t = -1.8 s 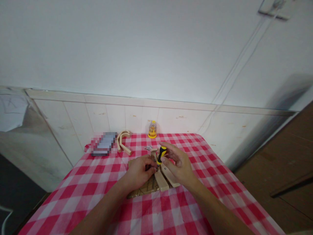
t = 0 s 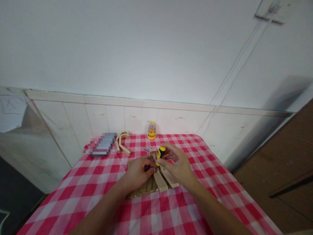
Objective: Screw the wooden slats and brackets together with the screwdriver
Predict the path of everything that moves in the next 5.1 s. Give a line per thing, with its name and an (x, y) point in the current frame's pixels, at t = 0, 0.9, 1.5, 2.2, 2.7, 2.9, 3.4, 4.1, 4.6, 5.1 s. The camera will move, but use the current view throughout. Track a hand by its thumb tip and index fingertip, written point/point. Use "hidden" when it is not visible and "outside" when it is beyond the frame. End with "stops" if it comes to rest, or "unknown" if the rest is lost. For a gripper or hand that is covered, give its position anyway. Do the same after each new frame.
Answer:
yellow and black screwdriver: (160, 155) (161, 154) (160, 155) (164, 147) (164, 148) (163, 151) (161, 152) (160, 152) stops
wooden board with two curved slats: (155, 178) (154, 178) (155, 178) (153, 177) (152, 182) (152, 184) stops
left hand: (153, 168)/(156, 170) (153, 168)/(156, 170) (153, 168)/(156, 170) (149, 161)/(152, 160) (149, 166)/(153, 165) (151, 167)/(155, 168) stops
right hand: (157, 159)/(158, 146) (158, 157)/(162, 145) (157, 158)/(158, 145) (161, 149)/(165, 137) (162, 150)/(166, 137) (160, 153)/(164, 140) (159, 153)/(162, 140) (159, 154)/(160, 140) (158, 156)/(159, 143) (156, 157)/(158, 144)

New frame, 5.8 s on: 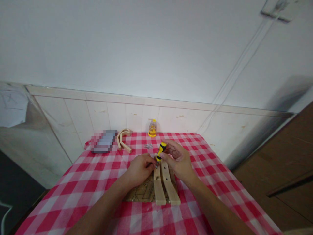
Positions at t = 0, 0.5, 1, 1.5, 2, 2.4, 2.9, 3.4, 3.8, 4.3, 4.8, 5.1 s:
yellow and black screwdriver: (161, 151) (162, 151) (162, 151) (162, 151) (166, 151) (163, 157) (163, 159) (164, 160) (164, 160) (166, 149) (162, 150) (162, 151)
right hand: (160, 154)/(161, 141) (158, 154)/(162, 142) (160, 153)/(161, 140) (162, 152)/(161, 140) (164, 152)/(165, 141) (162, 158)/(162, 146) (162, 158)/(162, 149) (161, 158)/(165, 151) (160, 158)/(166, 152) (164, 147)/(168, 139) (162, 149)/(162, 138) (161, 151)/(162, 140)

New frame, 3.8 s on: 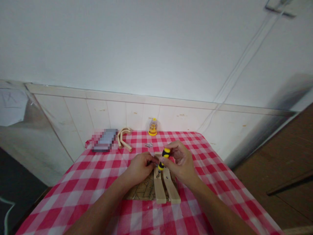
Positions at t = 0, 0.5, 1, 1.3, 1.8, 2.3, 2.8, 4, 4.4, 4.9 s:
yellow and black screwdriver: (164, 159) (166, 148) (163, 149) (162, 150) (163, 150) (164, 155) (163, 158) (168, 149) (166, 149) (164, 149)
right hand: (161, 157)/(166, 151) (165, 146)/(168, 138) (162, 148)/(162, 137) (161, 150)/(162, 139) (159, 150)/(163, 140) (159, 155)/(165, 146) (159, 159)/(158, 148) (162, 148)/(169, 142) (161, 148)/(165, 138) (162, 149)/(162, 137)

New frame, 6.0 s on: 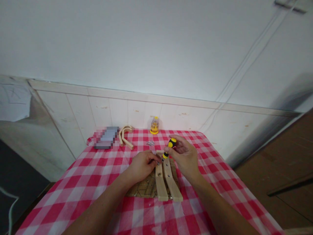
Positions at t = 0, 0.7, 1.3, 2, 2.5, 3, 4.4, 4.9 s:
yellow and black screwdriver: (170, 148) (165, 156) (166, 158) (171, 146) (168, 147) (165, 147) (166, 154) (165, 156)
right hand: (163, 148)/(167, 137) (158, 157)/(161, 146) (156, 160)/(166, 150) (166, 145)/(171, 136) (163, 146)/(167, 132) (166, 148)/(164, 136) (164, 153)/(165, 143) (164, 156)/(163, 146)

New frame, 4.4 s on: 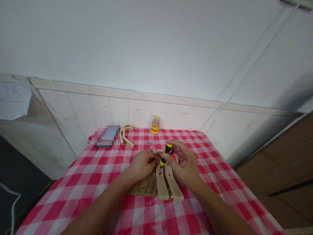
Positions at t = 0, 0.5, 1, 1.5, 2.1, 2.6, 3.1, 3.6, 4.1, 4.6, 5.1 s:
yellow and black screwdriver: (167, 153) (166, 156) (165, 157) (166, 157) (168, 147) (166, 146) (166, 147) (170, 150) (166, 156) (166, 156) (171, 150)
right hand: (164, 153)/(166, 142) (165, 155)/(164, 146) (163, 158)/(162, 149) (164, 156)/(166, 148) (167, 147)/(169, 137) (165, 147)/(164, 136) (164, 148)/(166, 138) (167, 149)/(171, 141) (164, 156)/(166, 145) (162, 155)/(165, 146) (166, 149)/(172, 141)

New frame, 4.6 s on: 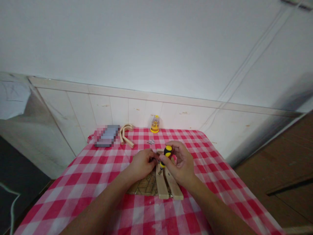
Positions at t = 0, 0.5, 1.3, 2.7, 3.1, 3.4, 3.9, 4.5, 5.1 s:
yellow and black screwdriver: (166, 155) (171, 149) (166, 145) (164, 146) (166, 147) (167, 153) (165, 156) (164, 155) (167, 146)
right hand: (162, 154)/(165, 145) (166, 148)/(171, 140) (165, 146)/(166, 133) (164, 147)/(164, 136) (166, 148)/(166, 137) (165, 152)/(167, 141) (165, 155)/(163, 144) (164, 155)/(162, 144) (167, 146)/(168, 135)

